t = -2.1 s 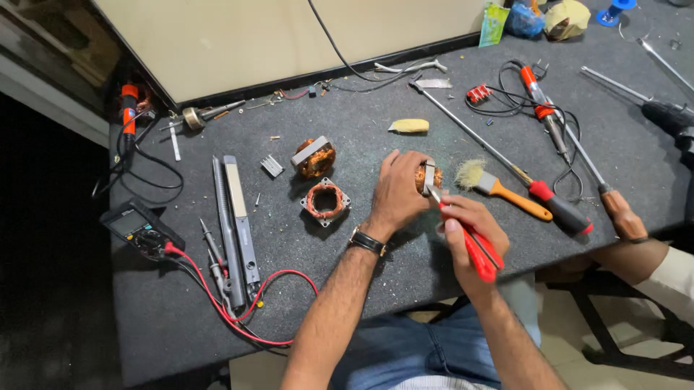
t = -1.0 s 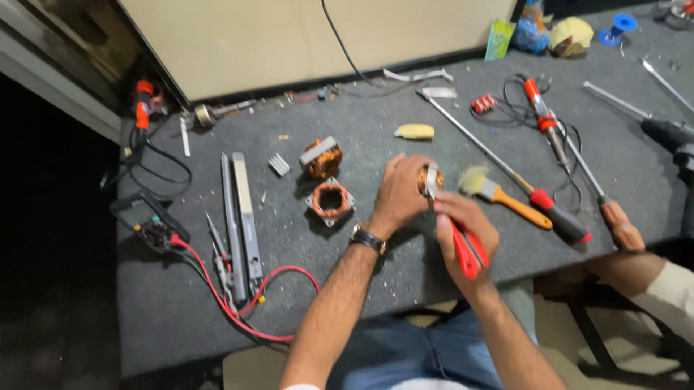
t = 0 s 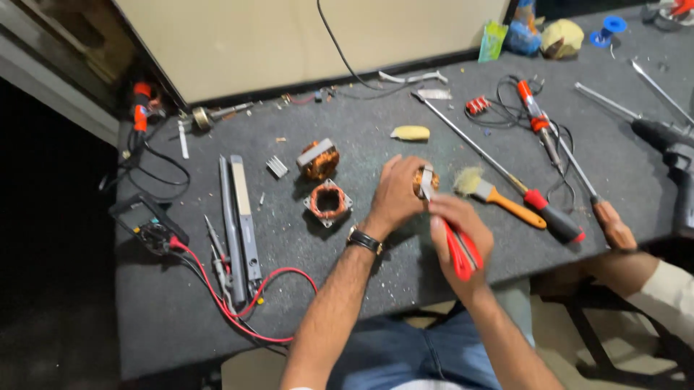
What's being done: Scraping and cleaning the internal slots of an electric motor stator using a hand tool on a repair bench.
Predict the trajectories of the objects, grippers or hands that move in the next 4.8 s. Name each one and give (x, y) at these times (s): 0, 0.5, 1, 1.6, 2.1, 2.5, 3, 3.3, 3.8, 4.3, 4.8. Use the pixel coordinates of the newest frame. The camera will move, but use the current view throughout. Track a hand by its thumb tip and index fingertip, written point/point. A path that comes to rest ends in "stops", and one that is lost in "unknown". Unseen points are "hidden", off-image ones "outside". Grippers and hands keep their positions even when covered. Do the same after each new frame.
red utility knife: (454, 238) (452, 226) (454, 223) (455, 222) (456, 238) (455, 225) (457, 231) (458, 228) (465, 241) (461, 236) (457, 222)
right hand: (432, 219)/(429, 210) (433, 208)/(430, 199) (438, 206)/(436, 197) (438, 207)/(435, 197) (437, 216)/(434, 208) (437, 207)/(433, 199) (439, 211)/(438, 204) (438, 209)/(435, 200) (448, 224)/(443, 215) (444, 217)/(439, 207) (440, 203)/(436, 195)

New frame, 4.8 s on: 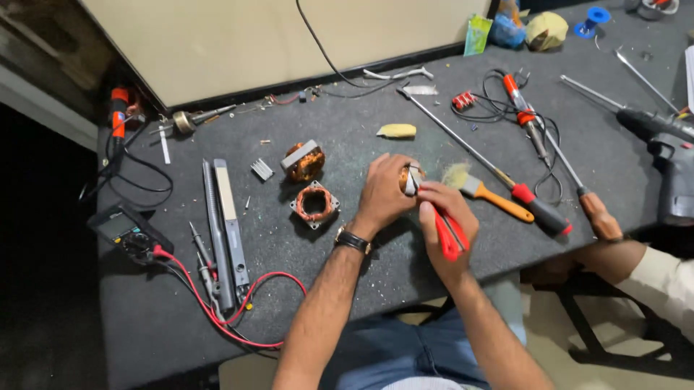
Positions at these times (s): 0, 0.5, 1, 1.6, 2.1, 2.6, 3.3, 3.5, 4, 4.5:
red utility knife: (441, 221) (442, 237) (445, 232) (447, 231) (439, 222) (442, 234) (446, 221) (452, 240) (450, 237) (449, 225)
right hand: (423, 203)/(419, 195) (422, 218)/(418, 211) (424, 212)/(419, 204) (425, 212)/(420, 205) (419, 204)/(415, 197) (421, 216)/(417, 208) (428, 203)/(424, 194) (431, 218)/(427, 208) (431, 217)/(428, 208) (430, 205)/(427, 196)

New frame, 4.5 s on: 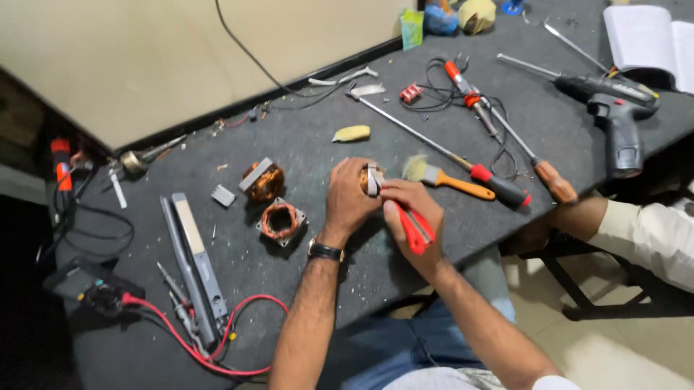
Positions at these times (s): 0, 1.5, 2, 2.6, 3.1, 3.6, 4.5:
red utility knife: (408, 219) (400, 217) (404, 237) (402, 235) (398, 217) (395, 222) (404, 224)
right hand: (386, 202)/(382, 194) (377, 201)/(373, 194) (378, 221)/(377, 213) (377, 221)/(375, 211) (375, 202)/(372, 195) (371, 210)/(370, 201) (380, 207)/(377, 200)

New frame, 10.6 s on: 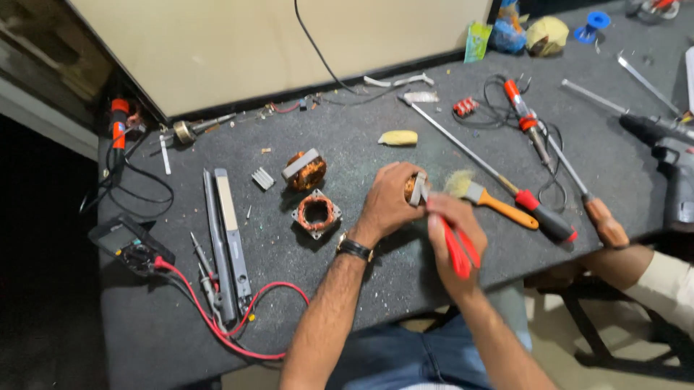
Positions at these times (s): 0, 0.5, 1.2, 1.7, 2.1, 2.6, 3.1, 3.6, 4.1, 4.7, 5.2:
red utility knife: (453, 238) (486, 217) (505, 226) (515, 223) (487, 228) (499, 191) (477, 189) (477, 200) (481, 197) (474, 200) (509, 162)
copper-wound motor stator: (416, 188) (417, 188) (415, 194) (412, 193) (408, 195) stops
left hand: (431, 213)/(423, 180) (436, 211)/(424, 179) (420, 171)/(422, 183) (406, 166)/(420, 180) (403, 166)/(416, 182) (390, 164)/(410, 185) (398, 156)/(421, 179) (400, 154)/(427, 177) (399, 158)/(423, 181) (396, 154)/(422, 178) (414, 183)/(411, 160)
right hand: (431, 217)/(429, 209) (462, 196)/(455, 194) (485, 208)/(483, 201) (498, 206)/(495, 195) (450, 223)/(456, 215) (462, 182)/(452, 184) (435, 180)/(430, 184) (432, 191)/(429, 196) (436, 185)/(432, 192) (428, 191)/(426, 197) (462, 150)/(457, 153)

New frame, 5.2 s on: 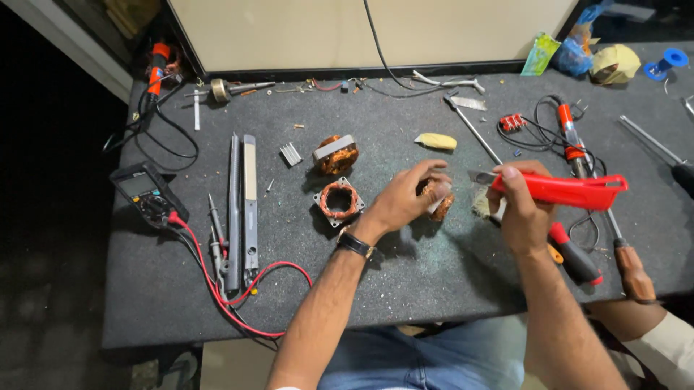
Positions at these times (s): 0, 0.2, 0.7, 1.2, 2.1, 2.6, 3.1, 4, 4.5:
red utility knife: (553, 190) (525, 197) (523, 198) (524, 195) (515, 197) (505, 204) (514, 199) stops
left hand: (449, 191)/(448, 166) (453, 232)/(450, 177) (447, 224)/(452, 183) (444, 224)/(452, 184) (446, 222)/(451, 183) (442, 225)/(448, 184) (448, 226)/(449, 186) (443, 223)/(449, 184) (442, 222)/(448, 183)
right hand: (506, 168)/(498, 169) (487, 183)/(478, 184) (478, 180)/(472, 185) (481, 178)/(474, 182) (472, 182)/(466, 188) (461, 190)/(457, 196) (472, 183)/(467, 190) (474, 186)/(468, 191) (471, 189)/(465, 193)

